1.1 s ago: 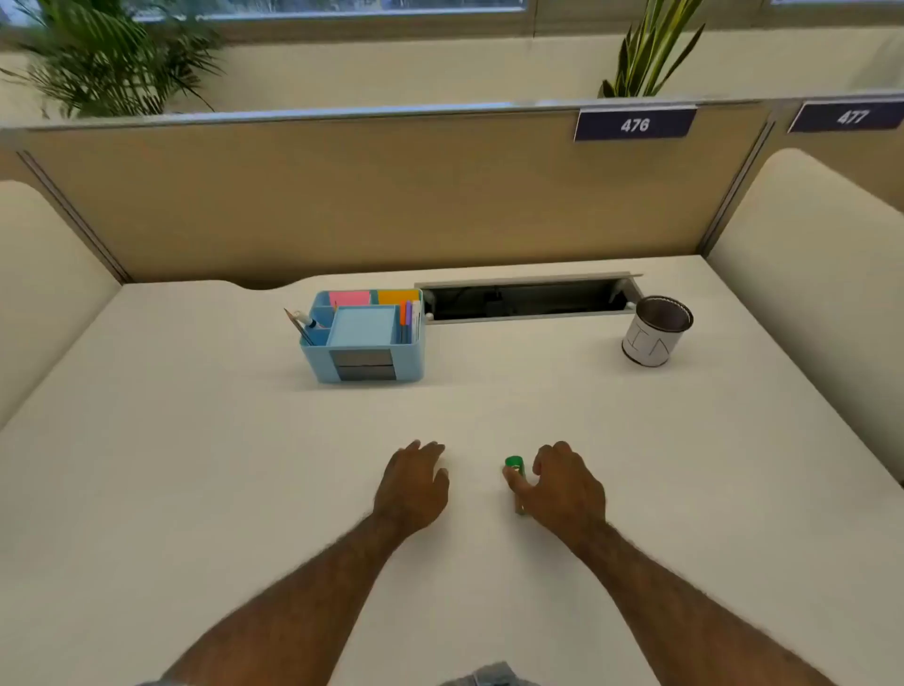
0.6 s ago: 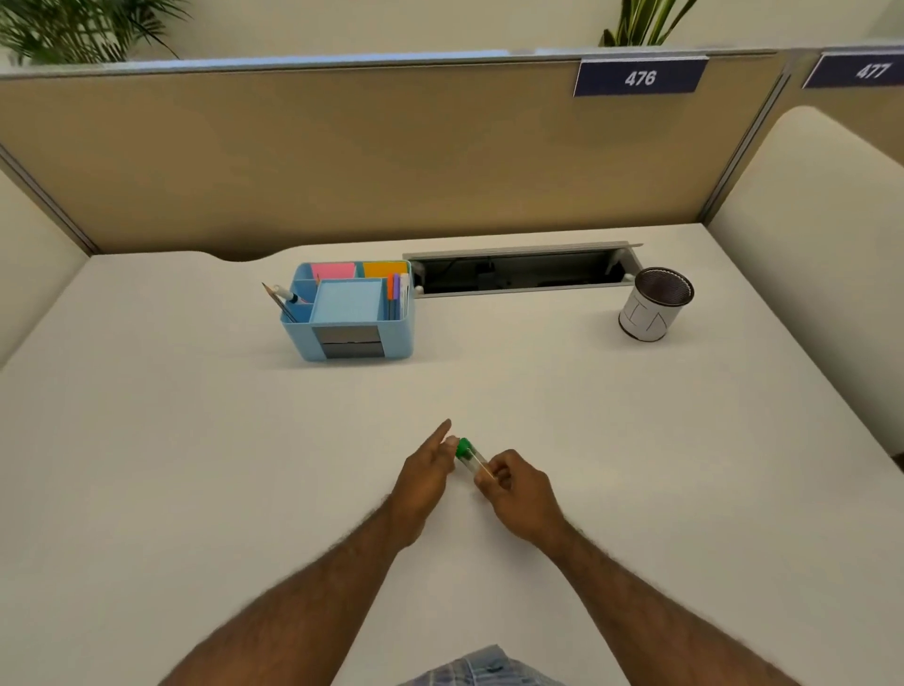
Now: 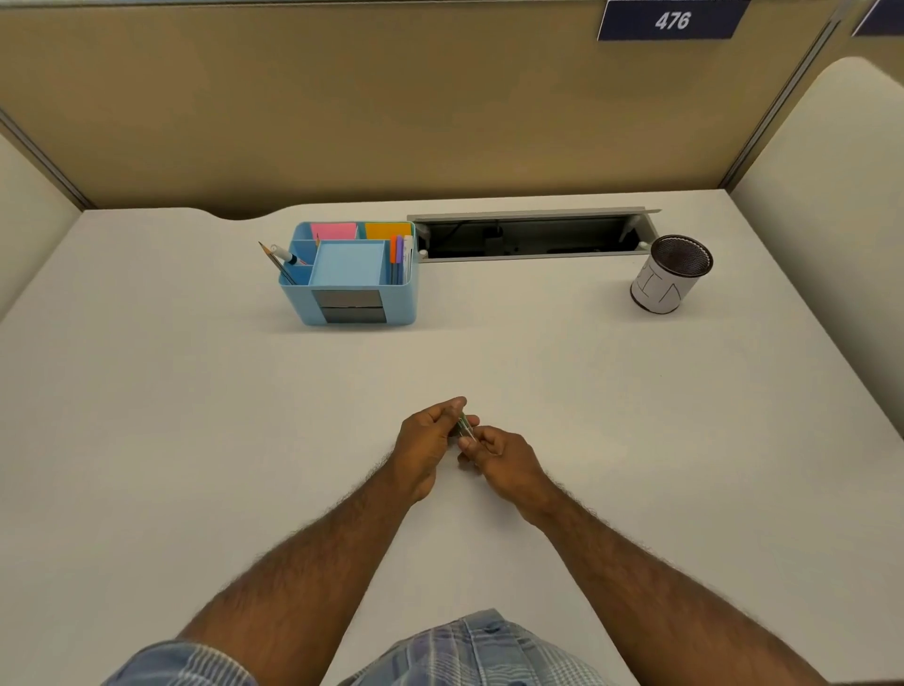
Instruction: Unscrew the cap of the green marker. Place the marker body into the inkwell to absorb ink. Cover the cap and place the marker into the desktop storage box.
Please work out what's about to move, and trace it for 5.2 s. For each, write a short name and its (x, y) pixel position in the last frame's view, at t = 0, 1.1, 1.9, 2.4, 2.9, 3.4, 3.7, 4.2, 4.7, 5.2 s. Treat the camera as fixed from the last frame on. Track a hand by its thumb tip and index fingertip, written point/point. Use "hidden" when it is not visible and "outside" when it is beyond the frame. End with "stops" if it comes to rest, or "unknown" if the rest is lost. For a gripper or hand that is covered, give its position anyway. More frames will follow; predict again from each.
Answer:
clear marker body: (469, 429) hidden (552, 351) (722, 248) (705, 258) (700, 255) (695, 232) (564, 305) (463, 404) (461, 402)
green marker cap: (460, 416) (463, 400) (433, 383) (425, 386) (422, 389) (425, 391) (428, 389) (439, 382) (445, 385) (450, 391)
left hand: (459, 406)/(468, 402) (475, 401)/(474, 385) (431, 365)/(440, 374) (424, 368)/(431, 377) (422, 375)/(426, 381) (424, 375)/(427, 383) (426, 372)/(428, 380) (435, 366)/(439, 365) (439, 373)/(448, 368) (446, 379)/(455, 375)
right hand: (462, 437)/(455, 441) (465, 428)/(459, 410) (547, 366)/(552, 340) (728, 266)/(787, 207) (718, 262)/(721, 243) (711, 260)/(721, 240) (699, 241)/(711, 235) (568, 319)/(556, 316) (475, 414)/(461, 416) (462, 406)/(454, 403)

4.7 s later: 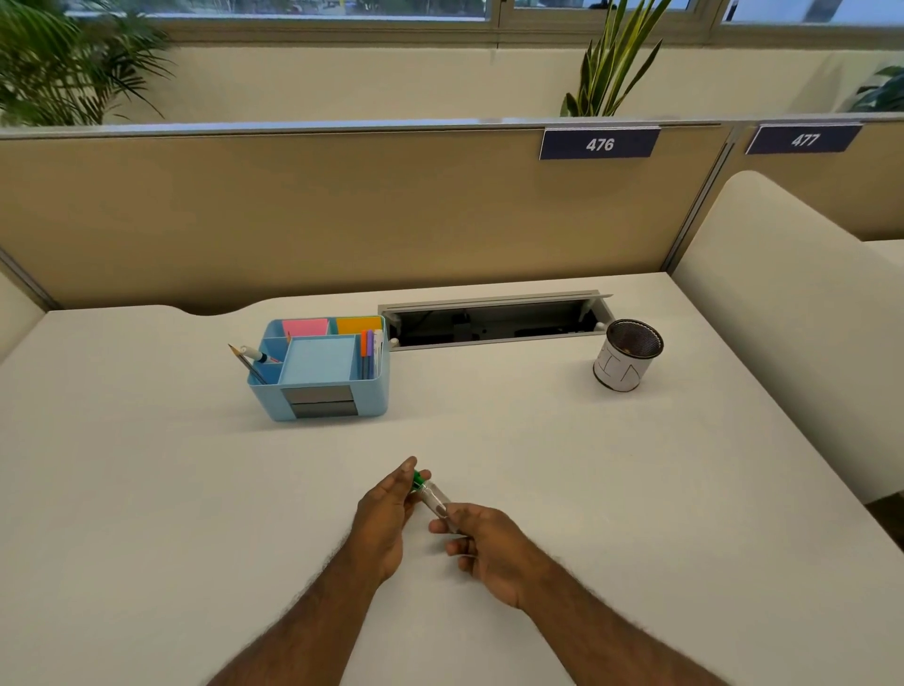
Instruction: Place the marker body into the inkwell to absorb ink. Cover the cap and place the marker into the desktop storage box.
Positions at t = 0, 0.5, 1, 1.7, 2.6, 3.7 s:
clear marker body: (436, 502) (434, 500) (431, 508) (425, 490) (404, 420) (320, 359)
green marker cap: (418, 481) (423, 488) (416, 491) (413, 479) (399, 395) (345, 355)
left hand: (411, 470)/(421, 462) (419, 476)/(428, 470) (412, 475)/(420, 485) (411, 461)/(415, 471) (362, 401)/(350, 393) (340, 414)/(298, 373)
right hand: (450, 513)/(435, 515) (436, 505)/(428, 502) (426, 514)/(426, 488) (431, 504)/(426, 477) (395, 419)/(403, 416) (332, 358)/(340, 341)

